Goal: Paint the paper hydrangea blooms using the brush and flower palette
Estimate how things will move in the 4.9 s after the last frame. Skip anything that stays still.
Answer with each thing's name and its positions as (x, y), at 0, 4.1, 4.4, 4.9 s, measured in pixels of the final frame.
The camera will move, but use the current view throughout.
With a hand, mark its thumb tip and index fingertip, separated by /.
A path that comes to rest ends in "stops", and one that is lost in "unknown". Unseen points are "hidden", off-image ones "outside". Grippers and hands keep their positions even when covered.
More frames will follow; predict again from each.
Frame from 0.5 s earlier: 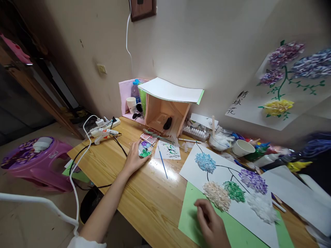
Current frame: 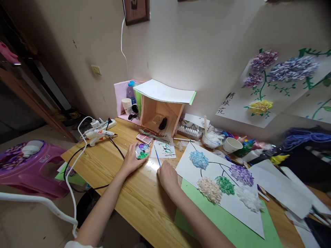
flower-shaped paint palette: (142, 152) (212, 162) (212, 161) (210, 160)
blue paintbrush: (158, 158) (168, 157) stops
left hand: (146, 157)/(140, 141) (201, 168)/(197, 150) stops

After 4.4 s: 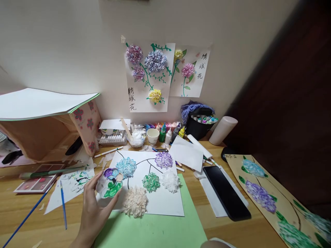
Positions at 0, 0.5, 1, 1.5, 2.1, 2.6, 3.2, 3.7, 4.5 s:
dark grey paint bottle: hidden hidden hidden (177, 132) (174, 133) (173, 137) hidden hidden hidden

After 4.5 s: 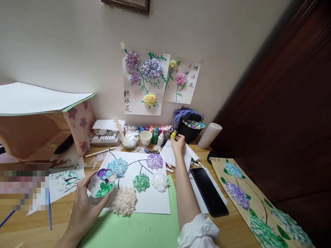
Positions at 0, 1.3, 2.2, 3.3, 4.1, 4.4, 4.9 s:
flower-shaped paint palette: (102, 183) (93, 188) (57, 240) stops
dark grey paint bottle: hidden (166, 136) (46, 237) (46, 207) (42, 209) (47, 208) (49, 208)
left hand: (110, 189)/(94, 170) (101, 195)/(82, 177) (40, 220)/(66, 197) (41, 216)/(59, 194) (45, 217)/(60, 195) (51, 214)/(60, 200) (53, 212)/(62, 201)
right hand: (173, 137)/(177, 135) (166, 130)/(168, 129) (44, 214)/(47, 215) (35, 215)/(58, 206) (41, 217)/(45, 210) (44, 216)/(53, 209) (44, 216)/(52, 211)

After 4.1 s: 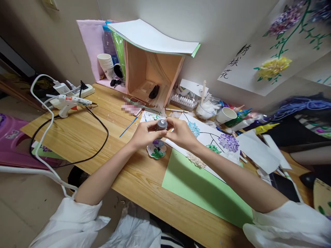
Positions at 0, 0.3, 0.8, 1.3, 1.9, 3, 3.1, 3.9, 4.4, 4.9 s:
dark grey paint bottle: (161, 127) (162, 128) (162, 129) (162, 130) (162, 129) (214, 115) (231, 112) (276, 105) (267, 112) hidden
left hand: (168, 133)/(168, 124) (167, 133)/(167, 128) (166, 133)/(167, 129) (165, 133)/(166, 130) (164, 133)/(166, 131) (230, 121)/(221, 113) (249, 120)/(236, 114) (278, 113)/(273, 109) (260, 120)/(263, 111) (281, 100)/(278, 91)
right hand: (161, 132)/(162, 129) (162, 132)/(165, 131) (161, 132)/(163, 132) (162, 132)/(163, 133) (162, 132)/(162, 132) (224, 117)/(209, 116) (242, 118)/(223, 118) (304, 125)/(296, 122) (317, 129)/(303, 126) outside/(327, 126)

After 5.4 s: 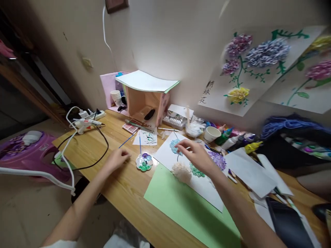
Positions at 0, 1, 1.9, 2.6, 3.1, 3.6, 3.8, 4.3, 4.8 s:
flower-shaped paint palette: (144, 162) (145, 153) (155, 148) stops
blue paintbrush: (140, 143) (161, 131) (169, 148) stops
left hand: (132, 154)/(130, 157) (145, 147)/(142, 148) (152, 143)/(149, 146) stops
right hand: (177, 146)/(175, 150) (163, 137)/(163, 136) (170, 146)/(167, 155) (167, 145)/(166, 155) (166, 145)/(166, 155) (168, 143)/(169, 155) stops

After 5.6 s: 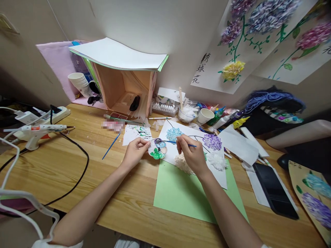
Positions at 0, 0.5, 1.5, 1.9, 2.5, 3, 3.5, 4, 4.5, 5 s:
flower-shaped paint palette: (157, 149) (157, 149) (158, 150) (159, 151) (159, 151) (159, 151) (159, 151) (158, 151) (137, 158) (129, 154)
blue paintbrush: (176, 143) (175, 145) (176, 145) (179, 143) (178, 145) (179, 144) (178, 145) (179, 146) (155, 157) (144, 160)
left hand: (153, 142)/(148, 145) (153, 142)/(148, 145) (154, 144)/(149, 146) (155, 143)/(150, 146) (155, 144)/(150, 146) (155, 144)/(150, 146) (155, 144)/(150, 146) (156, 143)/(149, 146) (132, 152)/(128, 154) (124, 149)/(120, 152)
right hand: (176, 138)/(178, 152) (175, 139)/(178, 154) (176, 138)/(180, 154) (178, 137)/(181, 153) (177, 138)/(179, 153) (178, 136)/(180, 151) (177, 136)/(180, 152) (179, 139)/(181, 155) (157, 156)/(159, 168) (142, 164)/(140, 166)

